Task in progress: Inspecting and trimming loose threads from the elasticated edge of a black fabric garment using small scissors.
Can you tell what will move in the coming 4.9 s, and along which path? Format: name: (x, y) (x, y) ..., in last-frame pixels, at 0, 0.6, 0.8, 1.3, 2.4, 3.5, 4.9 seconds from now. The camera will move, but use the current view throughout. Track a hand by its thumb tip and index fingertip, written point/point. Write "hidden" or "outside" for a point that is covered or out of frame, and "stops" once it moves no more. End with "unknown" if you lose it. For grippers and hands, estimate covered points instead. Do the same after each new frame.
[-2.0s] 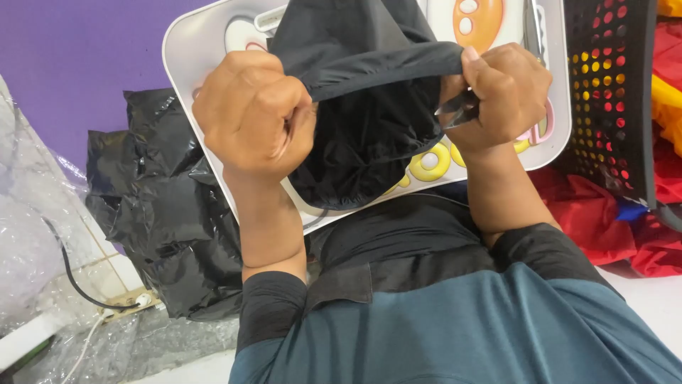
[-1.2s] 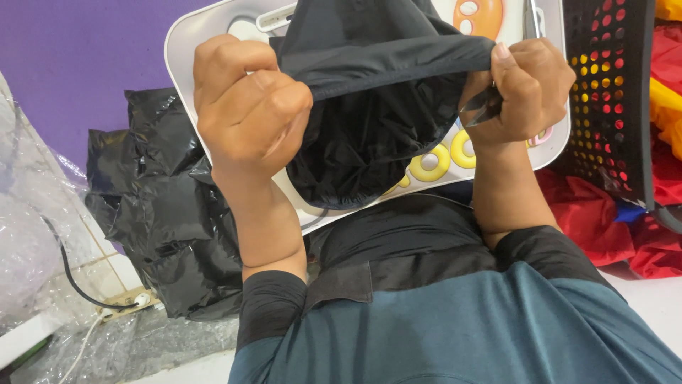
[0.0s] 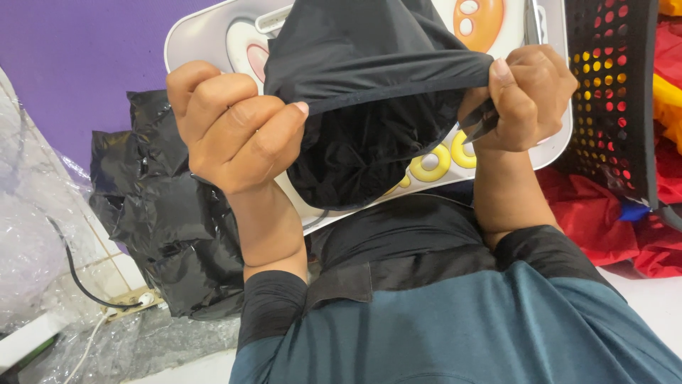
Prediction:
small black thread snips: (480, 119) (466, 120) (456, 115) (426, 132) (518, 70) (504, 79) (462, 114)
left hand: (264, 90)/(301, 111) (289, 71)/(313, 94) (290, 73)/(313, 89) (291, 73)/(319, 102) (303, 57)/(319, 69) (357, 100)/(329, 102) (377, 107)/(380, 84)
right hand: (505, 67)/(499, 69) (462, 76)/(470, 79) (412, 114)/(452, 64) (423, 63)/(420, 73) (459, 50)/(469, 46) (436, 74)/(435, 70) (417, 73)/(427, 75)

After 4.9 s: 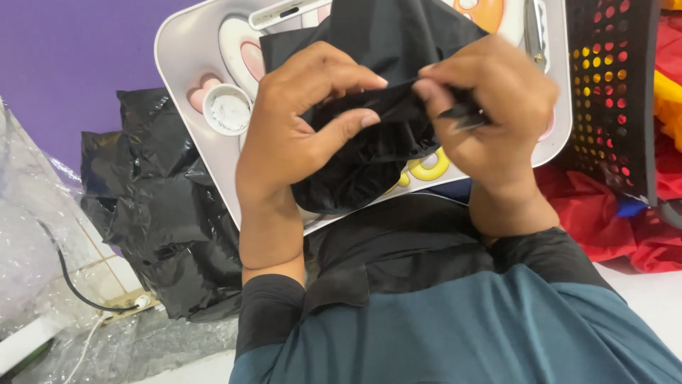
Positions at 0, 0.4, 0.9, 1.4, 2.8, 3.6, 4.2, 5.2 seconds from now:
black elasticated fabric garment: (378, 98) (378, 96) (381, 97) (374, 100) (372, 90) (362, 90) (364, 89) (367, 89)
small black thread snips: (467, 115) (499, 87) (483, 84) (505, 59) (485, 131) (490, 145) (479, 143) (441, 148)
left hand: (379, 109)/(382, 85) (344, 97)/(351, 104) (347, 77)/(347, 76) (322, 70)/(321, 75) (271, 74)/(297, 101) (262, 95)/(293, 123) (264, 92)/(303, 120) (296, 86)/(315, 102)
right hand: (420, 73)/(430, 75) (462, 46)/(466, 45) (429, 56)/(440, 43) (454, 50)/(454, 61) (479, 76)/(491, 77) (508, 88)/(503, 85) (487, 87)/(486, 86) (423, 99)/(433, 89)

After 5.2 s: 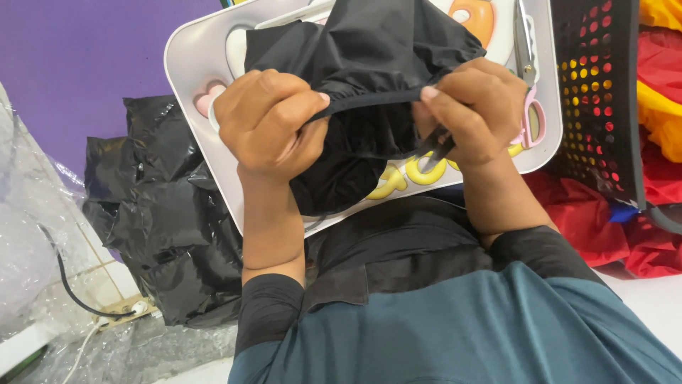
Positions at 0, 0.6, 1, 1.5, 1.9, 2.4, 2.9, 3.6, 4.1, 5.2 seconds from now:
black elasticated fabric garment: (368, 91) (369, 91) (374, 91) (366, 94) (367, 95) (371, 97) (371, 102) (369, 102) (387, 96) (386, 86)
small black thread snips: (437, 147) (456, 150) (471, 144) (491, 132) (495, 132) (476, 126) (522, 79) (532, 69) (500, 122) (505, 134)
left hand: (300, 88)/(318, 102) (295, 82)/(314, 108) (294, 83)/(311, 114) (255, 98)/(274, 133) (259, 98)/(270, 128) (331, 87)/(327, 110) (302, 72)/(316, 84) (285, 73)/(291, 97) (369, 92)/(372, 91) (284, 87)/(292, 125)
right hand: (420, 101)/(429, 92) (445, 104)/(458, 102) (458, 109)/(469, 89) (496, 81)/(496, 78) (495, 83)/(499, 77) (461, 68)/(494, 106) (466, 68)/(473, 65) (476, 67)/(487, 67) (451, 90)/(465, 62) (505, 78)/(507, 87)

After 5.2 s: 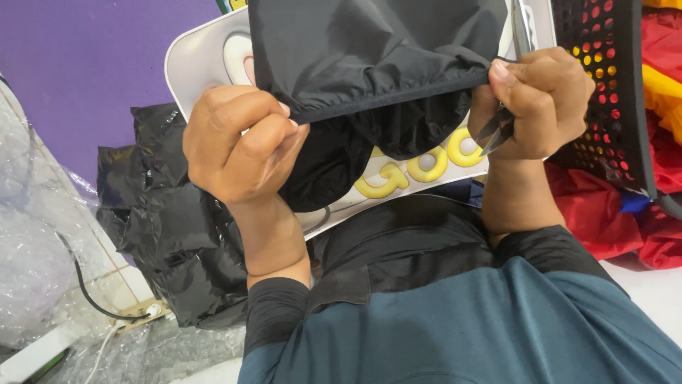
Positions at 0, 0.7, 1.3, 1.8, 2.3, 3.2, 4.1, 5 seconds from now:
black elasticated fabric garment: (373, 85) (368, 84) (368, 83) (376, 103) (376, 103) (361, 107) (363, 101) (369, 91)
small black thread snips: (498, 128) (501, 129) (488, 132) (553, 73) (565, 64) (481, 83) (438, 139) (451, 147)
left hand: (271, 91)/(280, 129) (253, 94)/(269, 130) (282, 79)/(295, 85) (301, 100)/(303, 125) (280, 94)/(282, 123) (321, 88)/(326, 107) (313, 89)/(329, 99) (320, 88)/(330, 102)
right hand: (494, 71)/(497, 80) (501, 67)/(504, 79) (479, 49)/(465, 60) (497, 60)/(500, 70) (506, 54)/(510, 65) (439, 64)/(433, 64) (417, 87)/(426, 77) (438, 99)/(448, 92)

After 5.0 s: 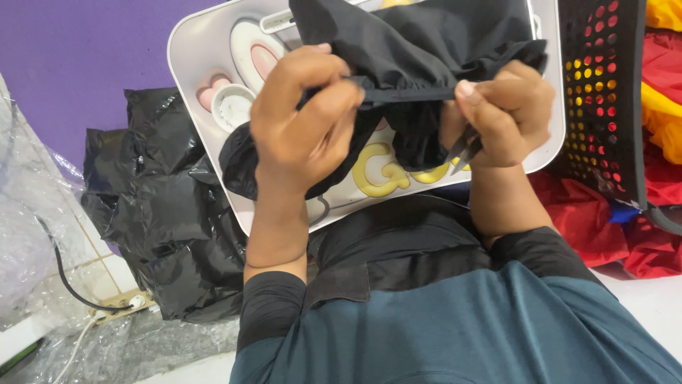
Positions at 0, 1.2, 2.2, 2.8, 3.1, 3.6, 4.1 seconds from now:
black elasticated fabric garment: (389, 85) (396, 98) (394, 85) (395, 81) (396, 82) (396, 86) (397, 91)
small black thread snips: (465, 147) (437, 96) (406, 103) (411, 104) (406, 104) (420, 101) (451, 90)
left hand: (342, 77)/(352, 93) (372, 90)/(375, 83) (374, 101)/(382, 96) (377, 104)/(386, 104) (374, 102)/(384, 99) (377, 104)/(384, 110) (376, 103)/(387, 105)
right hand: (455, 98)/(465, 91) (435, 104)/(431, 68) (409, 124)/(415, 81) (417, 121)/(412, 85) (413, 115)/(415, 89) (427, 115)/(429, 84) (451, 107)/(457, 70)

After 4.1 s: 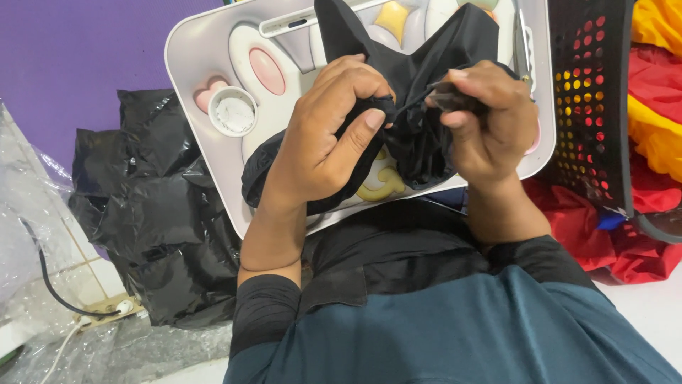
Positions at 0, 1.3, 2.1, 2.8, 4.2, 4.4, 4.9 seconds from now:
small black thread snips: (450, 98) (427, 110) (420, 113) (411, 111) (421, 110) (448, 99) (424, 109)
right hand: (450, 115)/(456, 79) (431, 126)/(434, 97) (424, 119)/(425, 99) (424, 122)/(426, 95) (429, 116)/(425, 96) (447, 112)/(455, 85) (430, 119)/(429, 94)

